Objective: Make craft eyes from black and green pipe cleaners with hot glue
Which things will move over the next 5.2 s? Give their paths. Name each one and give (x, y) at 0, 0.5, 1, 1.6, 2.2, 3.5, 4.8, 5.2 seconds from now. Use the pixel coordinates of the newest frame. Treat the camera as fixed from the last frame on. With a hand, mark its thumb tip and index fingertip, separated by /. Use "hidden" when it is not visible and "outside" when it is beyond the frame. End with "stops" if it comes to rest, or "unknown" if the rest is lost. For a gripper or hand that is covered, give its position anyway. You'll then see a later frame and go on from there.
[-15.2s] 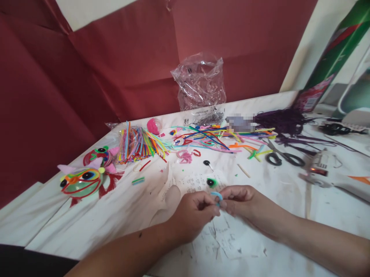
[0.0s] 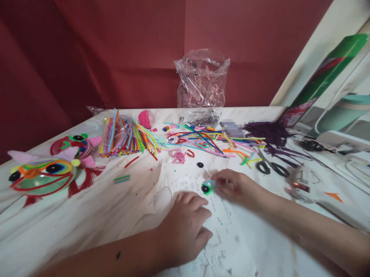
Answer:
light blue pipe cleaner piece: (211, 183) (211, 186) (219, 191) (213, 191) stops
left hand: (208, 234)/(213, 222) (208, 234)/(213, 222) (208, 234)/(213, 222) (208, 235)/(213, 221) (209, 236)/(213, 222) (224, 251)/(217, 218) (227, 256)/(216, 212) (222, 249)/(212, 217)
right hand: (219, 187)/(213, 186) (215, 181)/(208, 179) (220, 182)/(218, 184) (219, 190)/(211, 191) (218, 192)/(210, 192) (216, 192)/(212, 194) (216, 189)/(207, 185) (211, 192)/(210, 190)

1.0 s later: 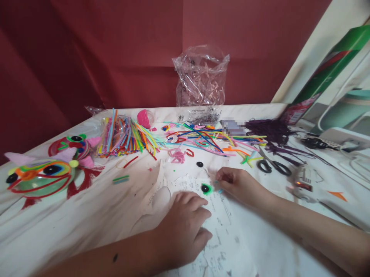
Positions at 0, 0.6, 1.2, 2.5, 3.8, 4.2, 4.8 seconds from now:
light blue pipe cleaner piece: (219, 191) (212, 191) stops
left hand: (207, 235)/(213, 222) (207, 236)/(212, 222) (209, 237)/(212, 223) (223, 252)/(217, 219) (226, 258)/(215, 212) (222, 251)/(212, 218) (203, 216)/(210, 218)
right hand: (220, 182)/(218, 184) (219, 190)/(211, 191) (217, 192)/(209, 191) (215, 192)/(211, 194) (216, 189)/(207, 185) (211, 192)/(209, 190) (247, 160)/(248, 165)

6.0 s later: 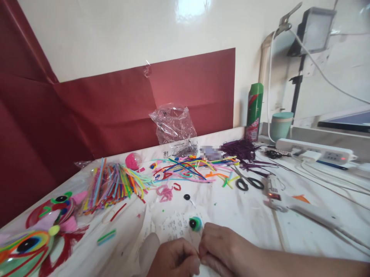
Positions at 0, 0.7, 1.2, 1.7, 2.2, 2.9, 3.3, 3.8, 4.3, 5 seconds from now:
cream pipe cleaner piece: hidden (201, 272) outside outside (203, 253) (203, 241) (205, 248) (203, 257) (206, 259) (200, 245)
left hand: (199, 265)/(195, 274) (198, 272)/outside outside (192, 273)/outside (194, 255)/(189, 263) (204, 264)/outside (195, 247)/(197, 261) (200, 258)/outside (201, 253)/(202, 273) (201, 254)/(202, 273)
right hand: (201, 258)/(204, 269) (204, 275)/(208, 276) outside outside (202, 255)/(199, 261) (197, 249)/(203, 263) (198, 251)/(205, 271) (209, 267)/outside (203, 261)/(211, 274) (197, 248)/(205, 263)

